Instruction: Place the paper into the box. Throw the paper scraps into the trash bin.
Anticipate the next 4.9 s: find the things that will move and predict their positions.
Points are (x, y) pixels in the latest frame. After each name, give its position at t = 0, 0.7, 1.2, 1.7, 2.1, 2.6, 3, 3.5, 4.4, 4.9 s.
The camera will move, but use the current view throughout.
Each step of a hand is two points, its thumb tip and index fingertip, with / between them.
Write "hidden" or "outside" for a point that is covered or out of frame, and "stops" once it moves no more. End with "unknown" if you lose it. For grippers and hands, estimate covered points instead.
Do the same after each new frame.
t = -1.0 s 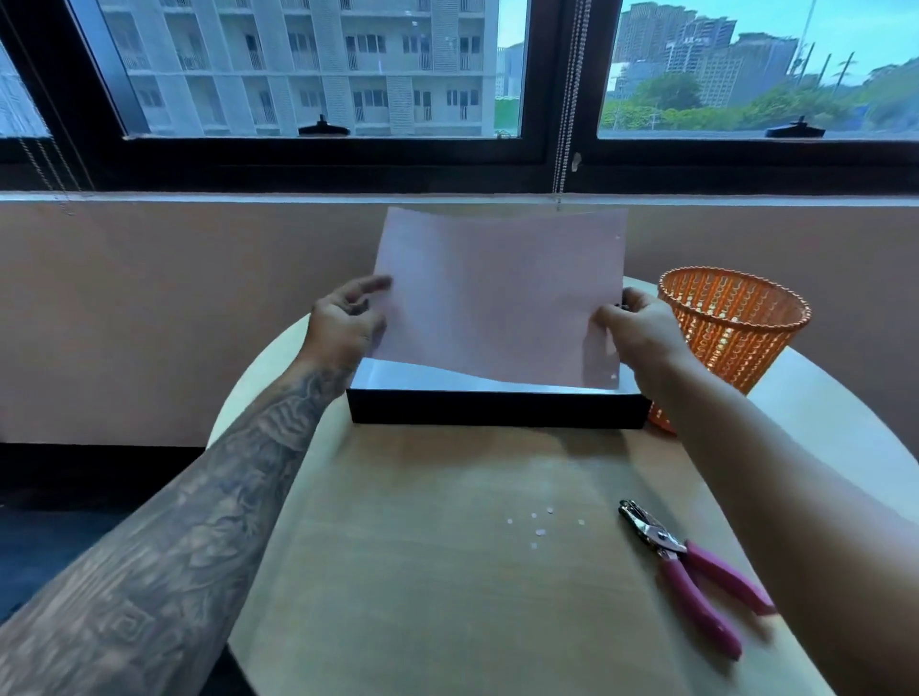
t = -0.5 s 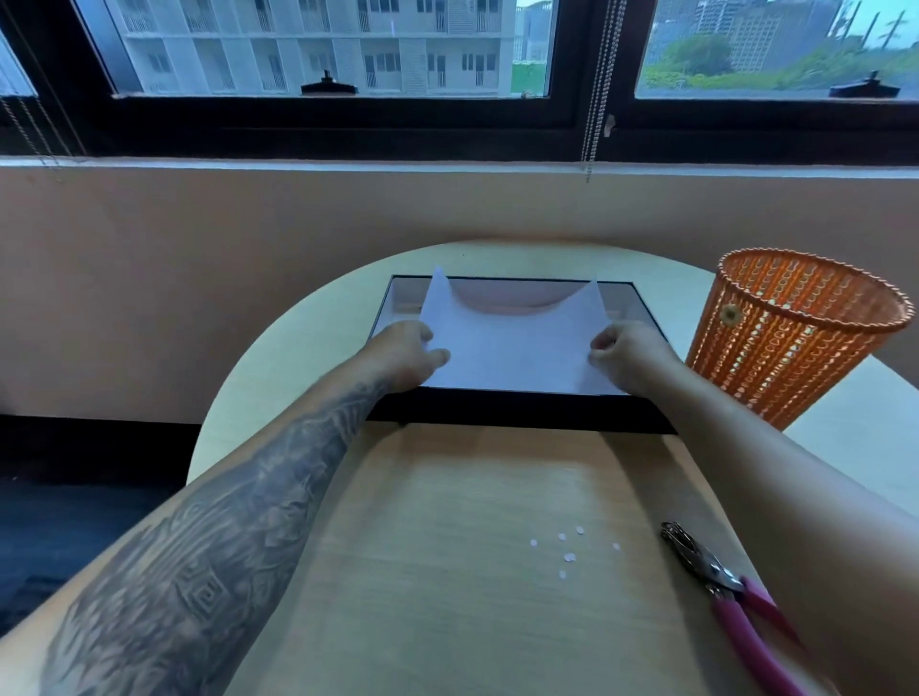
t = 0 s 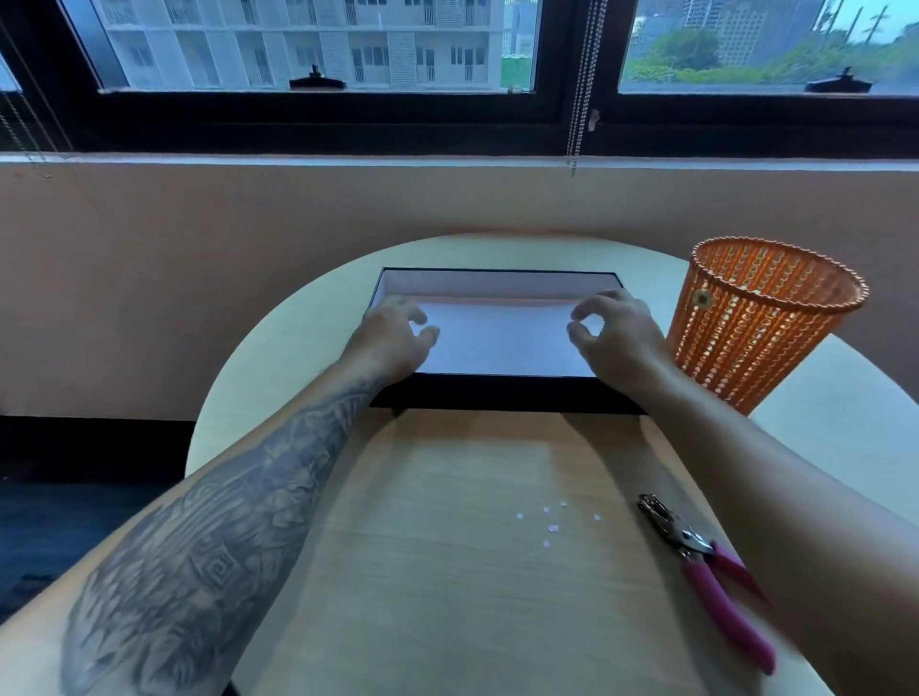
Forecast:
tiny punched paper scraps: (553, 522) (548, 526) (544, 529) (541, 534) (540, 530) (544, 541) hidden hidden hidden hidden
left hand: (435, 326)/(423, 323) (521, 531)/(535, 515) (527, 541)/(542, 523) (512, 527)/(526, 520) (504, 519)/(525, 504) (515, 523)/(524, 508) (514, 521)/(524, 511) (513, 520)/(524, 511) (597, 357)/(614, 343) (735, 280)/(741, 275)
right hand: (574, 321)/(573, 317) (575, 533)/(555, 523) (598, 553)/(555, 534) (598, 546)/(552, 535) (583, 545)/(542, 528) (589, 552)/(553, 547) (541, 542)/(548, 537) (548, 548)/(562, 554) (705, 354)/(703, 372) (781, 262)/(773, 275)

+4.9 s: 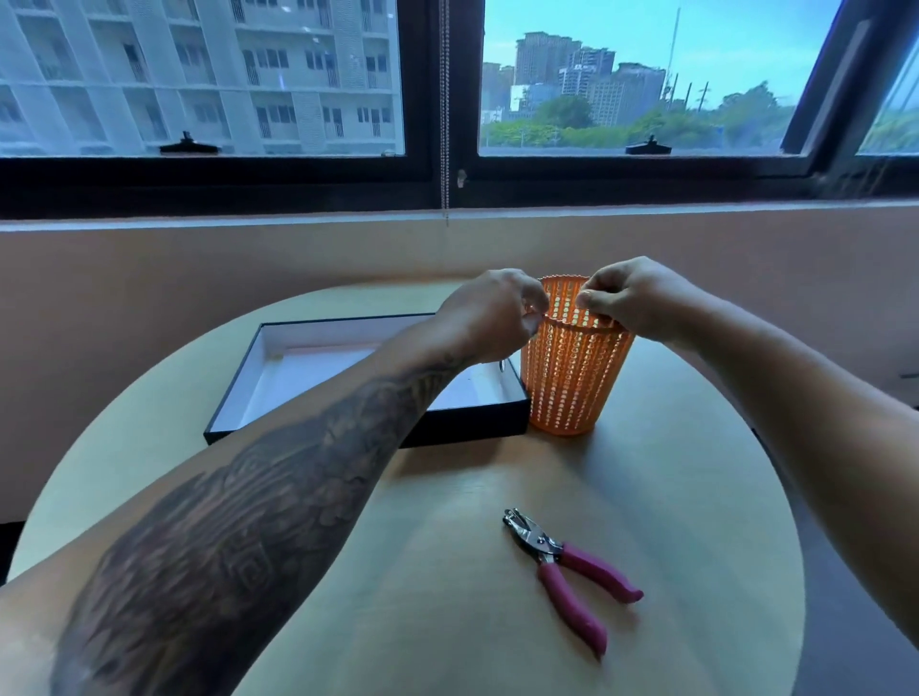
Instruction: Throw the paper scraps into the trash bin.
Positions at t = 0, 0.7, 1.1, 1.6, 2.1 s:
right hand: (576, 294)/(575, 304) (582, 309)/(578, 306) (583, 315)/(574, 314) (582, 315)/(566, 305) (574, 304)/(571, 305)

